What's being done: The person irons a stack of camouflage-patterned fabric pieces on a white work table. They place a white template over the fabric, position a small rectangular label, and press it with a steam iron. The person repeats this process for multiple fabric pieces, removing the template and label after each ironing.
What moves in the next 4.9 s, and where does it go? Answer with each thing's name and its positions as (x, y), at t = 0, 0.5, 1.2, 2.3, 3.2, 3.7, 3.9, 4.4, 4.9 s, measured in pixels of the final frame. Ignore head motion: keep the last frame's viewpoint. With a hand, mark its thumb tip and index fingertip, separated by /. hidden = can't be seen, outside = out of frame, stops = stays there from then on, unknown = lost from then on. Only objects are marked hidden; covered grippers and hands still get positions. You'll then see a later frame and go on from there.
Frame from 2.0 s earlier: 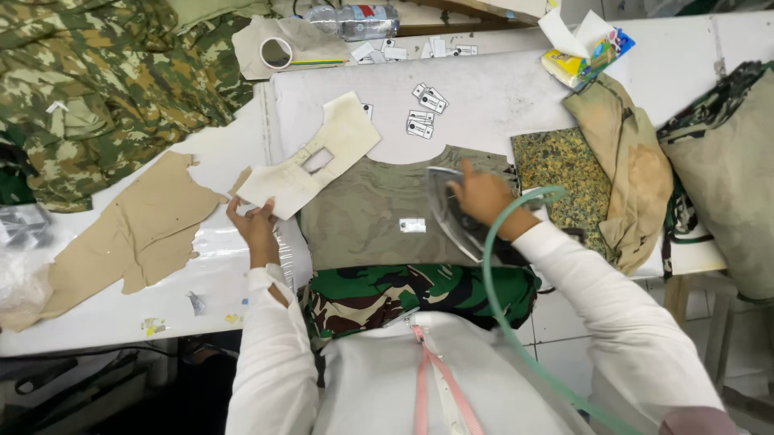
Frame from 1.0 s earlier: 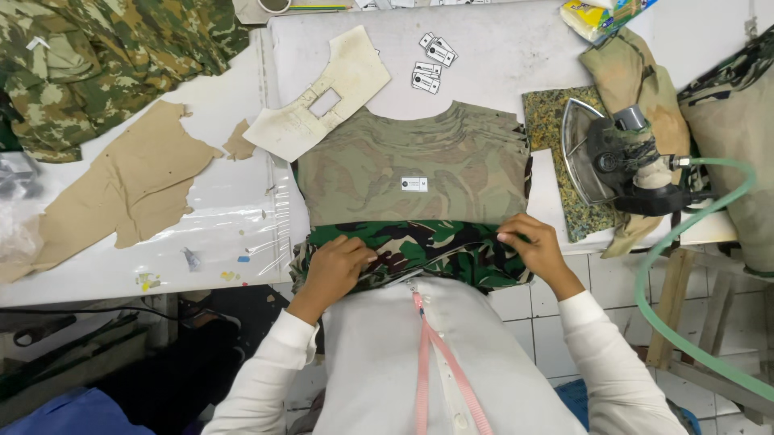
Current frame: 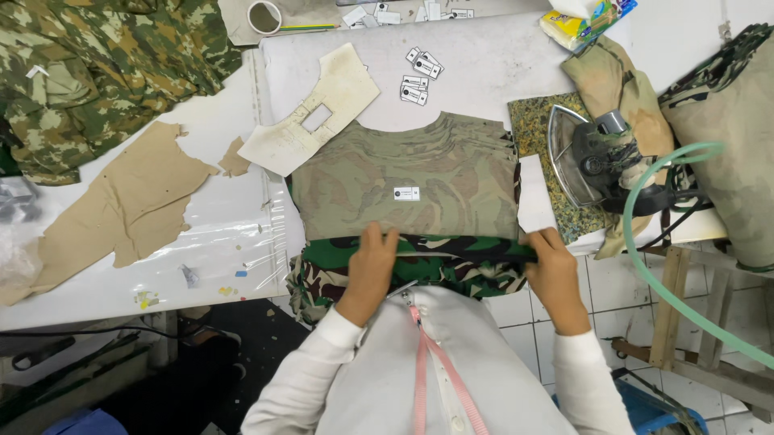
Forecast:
white template with rectangular window: (312, 114) (312, 114) (312, 114) (405, 181) (406, 175) stops
camouflage fabric piece: (429, 249) (412, 199) (406, 211) (413, 223) stops
left hand: (389, 244)/(392, 236) (353, 171)/(347, 159) (349, 185)/(344, 161) (359, 185)/(325, 170) (318, 185)/(308, 176) (321, 165)/(308, 159) (382, 197)/(380, 166) (383, 203)/(380, 175) (383, 202)/(381, 175)
right hand: (531, 260)/(523, 247) (484, 156)/(479, 153) (455, 175)/(458, 148) (453, 188)/(460, 161) (446, 180)/(455, 158) stops

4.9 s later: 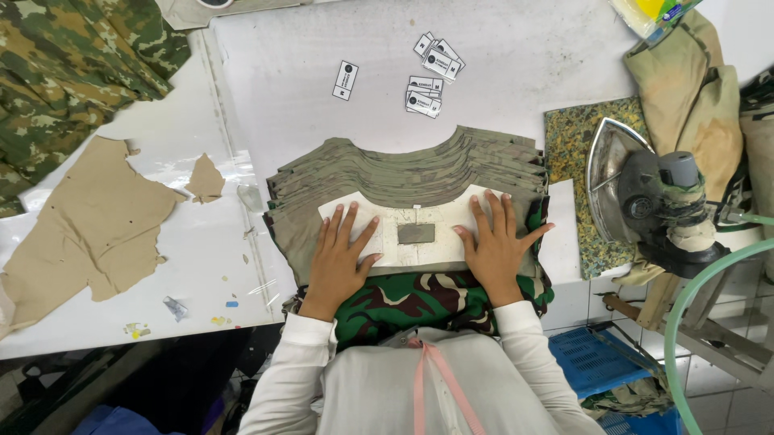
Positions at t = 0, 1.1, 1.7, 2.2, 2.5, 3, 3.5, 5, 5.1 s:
small rectangular label: (345, 80) (345, 80) (345, 80) (344, 79) (384, 111) (413, 234) stops
left hand: (383, 254)/(379, 220) (384, 265)/(381, 222) (383, 266)/(380, 223) (380, 262)/(379, 222) (381, 262)/(380, 222) (381, 265)/(398, 236) stops
right hand: (459, 222)/(470, 199) (461, 229)/(473, 204) (464, 231)/(474, 206) (341, 91)/(356, 60) (373, 122)/(384, 118) (418, 232)/(424, 228) (421, 234)/(435, 228) (502, 213)/(515, 201) (597, 199)/(665, 167)

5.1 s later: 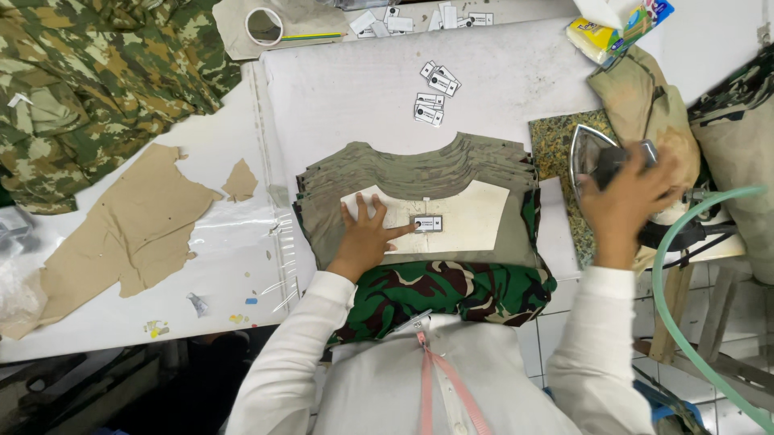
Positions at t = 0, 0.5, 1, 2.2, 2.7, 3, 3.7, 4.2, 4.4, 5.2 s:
steam iron with green hose: (617, 184) (566, 199) (469, 223) (451, 231) (597, 179) (607, 183) stops
white template with rectangular window: (420, 220) (420, 220) (420, 220) (280, 186) (311, 108) (306, 117) stops
left hand: (393, 245)/(415, 223) (394, 245)/(415, 222) (396, 247)/(412, 223) (247, 236)/(196, 237) (278, 172)/(238, 175) (392, 276)/(399, 263) (367, 324)/(383, 313) (354, 318)/(359, 321) (355, 318)/(357, 320) (372, 300)/(365, 296)
right hand: (581, 180)/(631, 147) (578, 197)/(597, 165) (462, 231)/(466, 203) (440, 245)/(442, 220) (587, 155)/(617, 145) (592, 196)/(604, 156) (474, 310)/(495, 284) (532, 324)/(521, 327) (524, 313)/(524, 319) (513, 312)/(509, 314)

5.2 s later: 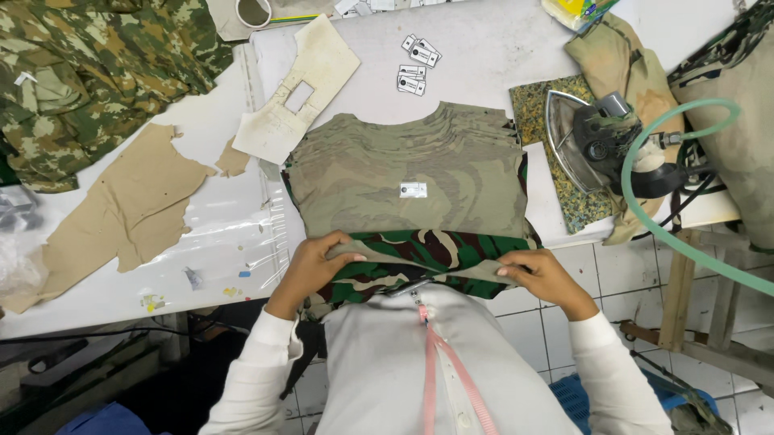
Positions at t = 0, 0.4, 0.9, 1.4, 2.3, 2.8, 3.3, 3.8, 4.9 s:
white template with rectangular window: (294, 93) (294, 93) (294, 93) (294, 93) (294, 93) (294, 93) (294, 93) (294, 93) (404, 173)
camouflage fabric piece: (418, 261) (416, 261) (415, 243) (428, 256) (406, 204) (409, 201) (409, 208) (416, 205) (414, 215)
left hand: (357, 256)/(351, 253) (360, 238)/(368, 236) (358, 226)/(366, 221) (363, 234)/(369, 227) (439, 210)/(451, 183) (346, 173)/(337, 145) (461, 185)/(474, 154) (448, 158)/(445, 135) (336, 173)/(327, 165)
right hand: (499, 269)/(495, 272) (509, 311)/(478, 288) (479, 250)/(476, 239) (507, 288)/(515, 284) (454, 152)/(449, 139) (467, 168)/(479, 140) (500, 173)/(501, 166) (463, 176)/(466, 146) (500, 169)/(510, 150)

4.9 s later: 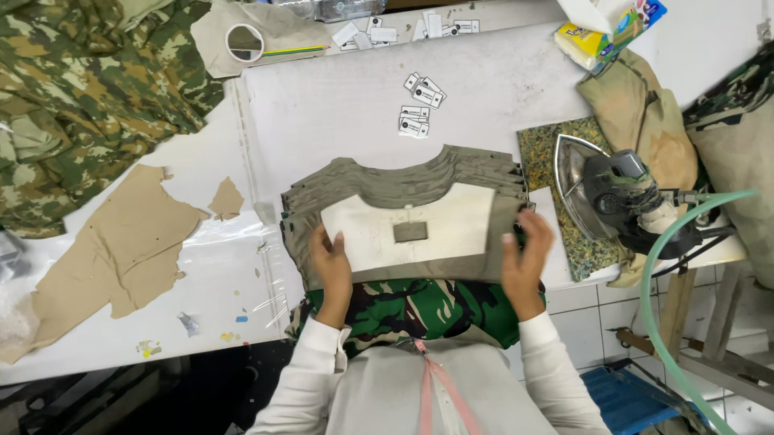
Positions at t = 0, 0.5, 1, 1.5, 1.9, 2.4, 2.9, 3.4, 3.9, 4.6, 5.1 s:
left hand: (335, 232)/(325, 221) (382, 249)/(374, 218) (385, 255)/(374, 218) (387, 259)/(376, 218) (387, 257)/(377, 218) (387, 257)/(377, 217) (387, 257)/(377, 217) (383, 256)/(376, 219) (374, 242)/(376, 212) (388, 255)/(378, 216) (388, 257)/(379, 217)
right hand: (507, 233)/(518, 214) (454, 234)/(460, 208) (455, 226)/(459, 202) (449, 227)/(462, 201) (448, 229)/(464, 203) stops

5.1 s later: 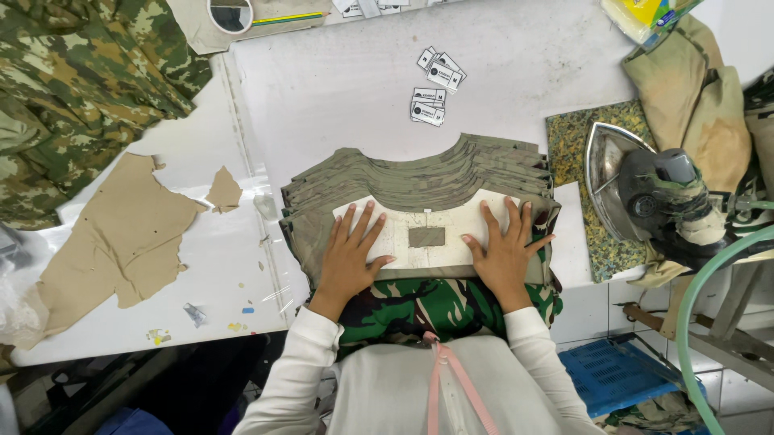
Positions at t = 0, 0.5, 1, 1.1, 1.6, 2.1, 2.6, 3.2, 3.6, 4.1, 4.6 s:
steam iron with green hose: (643, 192) (643, 192) (643, 192) (643, 192) (643, 192) (643, 192) (643, 192) (636, 194) (527, 225) (462, 247) (485, 233)
white template with rectangular window: (422, 233) (416, 243) (416, 243) (416, 243) (416, 243) (416, 243) (416, 243) (416, 243) (416, 243) (416, 243) (416, 253)
small rectangular label: (427, 114) (427, 114) (424, 109) (424, 109) (427, 143) (423, 239) (427, 240) (428, 241) stops
left hand: (396, 258)/(387, 215) (394, 261)/(394, 224) (395, 265)/(394, 224) (394, 265)/(393, 226) (394, 265)/(394, 226) (396, 266)/(412, 239) (395, 266)/(414, 241) (392, 261)/(414, 239) (395, 265)/(414, 241) (396, 263)/(407, 231) (356, 246)/(299, 215)
right hand: (465, 234)/(483, 206) (470, 210)/(480, 195) (427, 121)/(435, 110) (426, 118)/(437, 108) (431, 142)/(435, 138) (429, 232)/(433, 229) (435, 233)/(442, 233) (649, 193)/(685, 164) (555, 247)/(566, 218) (454, 262)/(464, 231) (479, 232)/(502, 215)

